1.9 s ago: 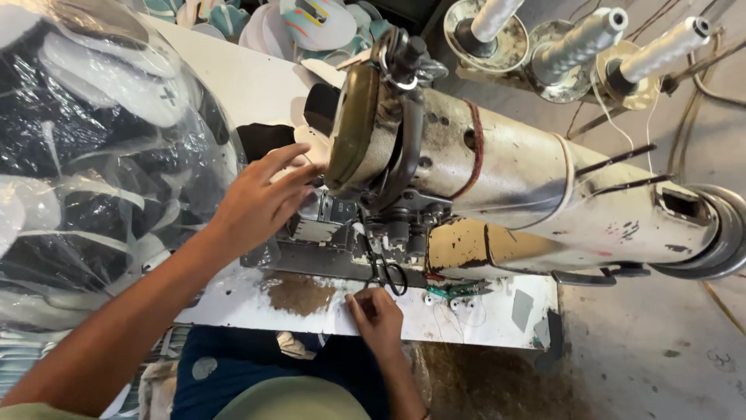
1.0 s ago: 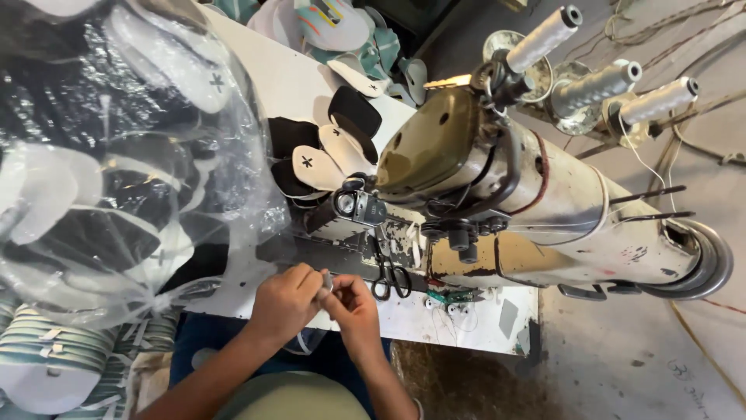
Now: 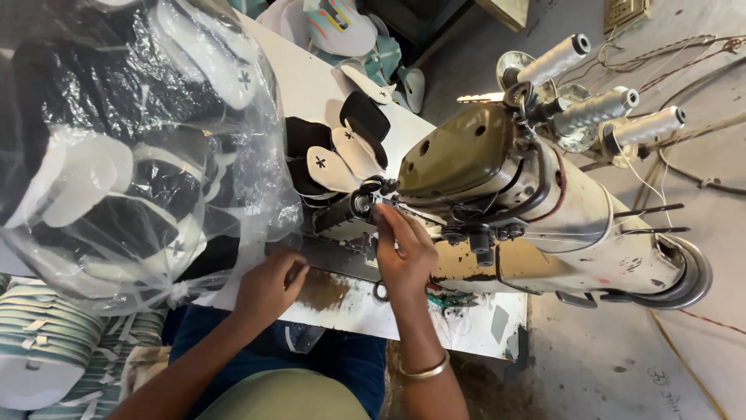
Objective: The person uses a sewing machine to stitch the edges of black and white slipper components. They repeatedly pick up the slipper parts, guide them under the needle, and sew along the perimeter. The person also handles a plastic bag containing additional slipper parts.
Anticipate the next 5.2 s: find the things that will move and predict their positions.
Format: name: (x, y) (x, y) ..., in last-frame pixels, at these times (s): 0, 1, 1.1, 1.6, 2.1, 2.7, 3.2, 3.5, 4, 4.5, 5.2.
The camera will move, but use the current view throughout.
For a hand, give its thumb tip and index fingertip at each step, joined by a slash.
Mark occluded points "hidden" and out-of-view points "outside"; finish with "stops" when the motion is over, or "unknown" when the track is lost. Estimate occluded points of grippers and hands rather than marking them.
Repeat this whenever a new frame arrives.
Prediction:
small metal bobbin cover: hidden (350, 253) (355, 250) hidden hidden (338, 266) (354, 270) stops
small bobbin of white thread: (361, 203) (361, 203) (361, 203) (361, 203) (359, 207) (296, 227) (319, 313) (343, 316) (338, 370) (336, 403) (321, 414)
left hand: (305, 271)/(301, 263) (353, 212)/(372, 199) (353, 214)/(371, 198) (335, 182)/(345, 177) (342, 180)/(341, 182) (279, 180)/(279, 186) (311, 253)/(315, 256) (320, 316)/(318, 306) (345, 400)/(352, 377) outside/(348, 409) outside/(327, 416)
right hand: (378, 216)/(382, 204) (354, 257)/(372, 219) (356, 253)/(371, 214) (354, 250)/(375, 206) (353, 248)/(375, 202) (349, 275)/(358, 259) (326, 325)/(323, 315) (352, 331)/(341, 316) (356, 371)/(343, 358) (398, 408)/(387, 404) (472, 418)/(465, 412)

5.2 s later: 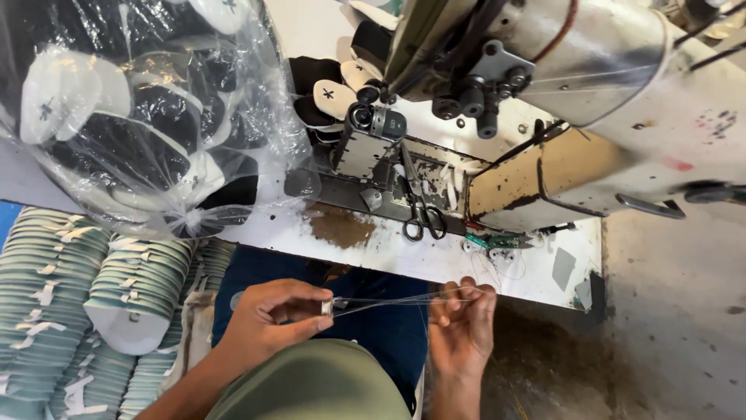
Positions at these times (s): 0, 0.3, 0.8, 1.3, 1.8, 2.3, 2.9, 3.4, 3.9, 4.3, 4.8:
small bobbin of white thread: (328, 308) (302, 278) (323, 276) (279, 251) (300, 221) (302, 103) hidden hidden hidden (362, 84) (362, 84)
left hand: (318, 322)/(324, 297) (295, 295)/(299, 269) (314, 293)/(319, 264) (278, 265)/(283, 244) (303, 234)/(303, 219) (304, 106)/(311, 102) (307, 131)/(320, 135) (373, 64)/(373, 65) (381, 67)/(376, 67) (387, 55)/(382, 51) (360, 84)/(366, 42)
right hand: (488, 304)/(481, 299) (529, 289)/(522, 290) (379, 257)/(356, 247) (426, 245)/(415, 263) (341, 250)/(342, 244) (365, 132)/(379, 148) (411, 266)/(410, 269) (424, 326)/(434, 311) (422, 294)/(429, 283) (520, 265)/(527, 256) outside

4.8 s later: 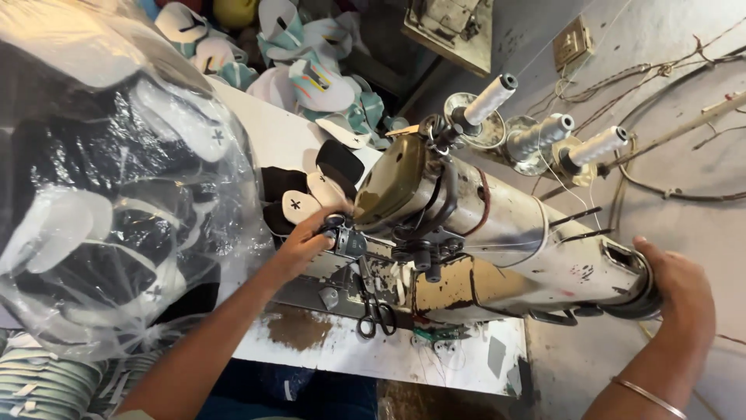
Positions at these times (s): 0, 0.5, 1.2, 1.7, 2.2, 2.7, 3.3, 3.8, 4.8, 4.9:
small metal bobbin cover: (329, 297) (329, 297) (329, 297) (329, 297) (329, 297) (349, 303) (324, 300) (322, 324) (315, 252) (321, 254)
left hand: (327, 238)/(334, 201) (332, 243)/(335, 235) (322, 266)/(314, 225) (324, 270)/(329, 238) (322, 267)/(328, 234) (328, 262)/(329, 238) (306, 335)/(307, 320) (319, 326)/(318, 316) (309, 250)/(313, 231) (318, 254)/(317, 232)
right hand: (640, 240)/(644, 265) (654, 324)/(648, 295) (529, 321)/(539, 310) (347, 247)/(350, 244) (363, 250)/(359, 250) (343, 300)/(348, 290) (321, 307)/(329, 296) (334, 322)/(333, 320) (322, 321)/(329, 326) (321, 321)/(328, 325)

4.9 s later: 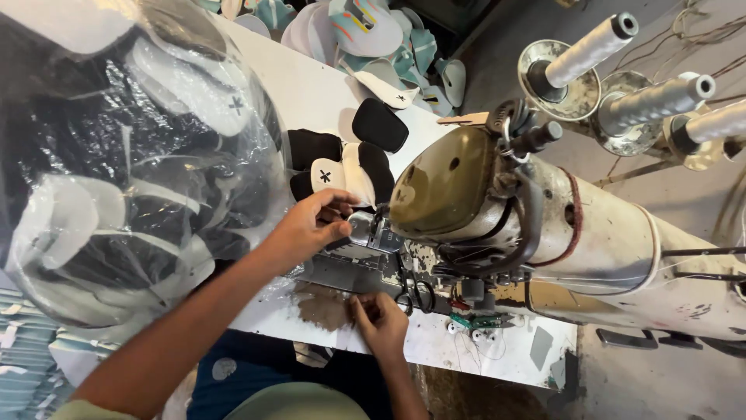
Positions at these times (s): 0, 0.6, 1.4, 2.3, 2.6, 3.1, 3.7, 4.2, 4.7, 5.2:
black and white slipper piece: (331, 178) (351, 183) (354, 177) (338, 224) (347, 261) (353, 252) (365, 221) stops
left hand: (354, 234)/(353, 206) (362, 177)/(362, 156) (341, 186)/(346, 160) (335, 251)/(338, 228) (354, 306)/(354, 290) (365, 295)/(365, 272) (373, 252)/(374, 226) (325, 331)/(327, 310) (231, 280)/(230, 267) (300, 395)/(315, 383)
right hand: (355, 300)/(363, 305) (401, 231)/(409, 211) (408, 197)/(409, 182) (391, 254)/(393, 236) (426, 258)/(416, 264) (390, 272)/(406, 277) (620, 336)/(642, 362) (606, 376)/(616, 378) (309, 411)/(311, 389) (356, 347)/(342, 323)

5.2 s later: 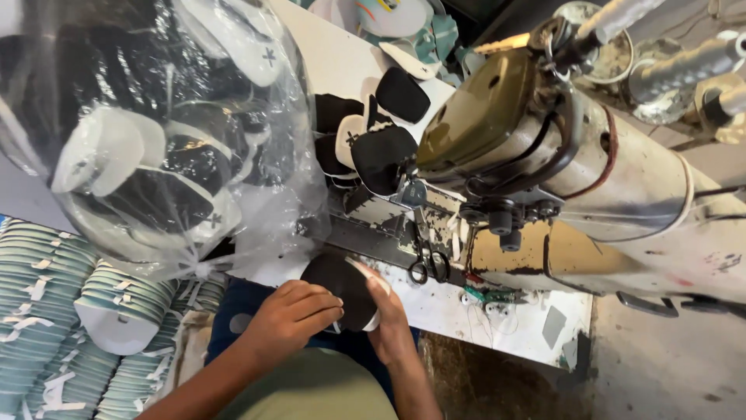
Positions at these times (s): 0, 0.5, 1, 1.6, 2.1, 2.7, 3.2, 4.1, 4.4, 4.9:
black and white slipper piece: (343, 292) (345, 281) (335, 275) (353, 283) (381, 246) (388, 190) (391, 173) (373, 162) (375, 164) (380, 189)
left hand: (322, 317)/(335, 306) (327, 272)/(336, 257) (329, 279)/(334, 259) (351, 318)/(363, 288) (390, 294)/(394, 241) (379, 237)/(396, 191) (379, 217)/(398, 166) (362, 189)/(347, 155) (357, 190)/(349, 160) (380, 238)/(377, 212)
right hand: (373, 284)/(359, 266) (382, 287)/(361, 278) (360, 300)/(350, 290) (370, 312)/(375, 289) (398, 249)/(398, 241) (394, 228)/(416, 232) (393, 227)/(412, 232) (399, 210)/(422, 223) (407, 204)/(425, 223) (405, 208)/(426, 222)

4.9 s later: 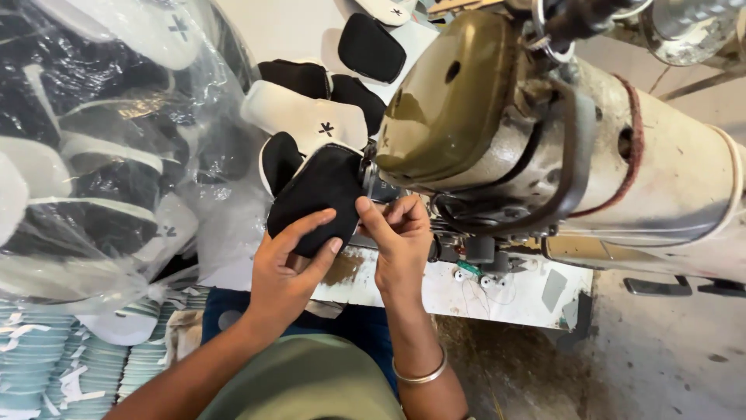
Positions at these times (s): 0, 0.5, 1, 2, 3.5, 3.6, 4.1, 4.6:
black and white slipper piece: (317, 201) (332, 166) (336, 136) stops
black and white slipper piece: hidden hidden hidden (275, 285) (289, 270) (295, 278) (278, 275) (318, 284)
left hand: (336, 246)/(329, 215) (352, 215)/(347, 177) (346, 215)/(343, 178) (237, 267)/(243, 242) (302, 309)/(297, 258) (306, 319)/(303, 272) (289, 302)/(292, 267) (327, 326)/(338, 277)
right hand: (366, 203)/(393, 217) (392, 222)/(400, 218) (591, 283)/(609, 293) (315, 300)/(326, 260) (318, 320)/(319, 322) (326, 322)/(323, 317) (336, 298)/(342, 268) (358, 275)/(352, 259)

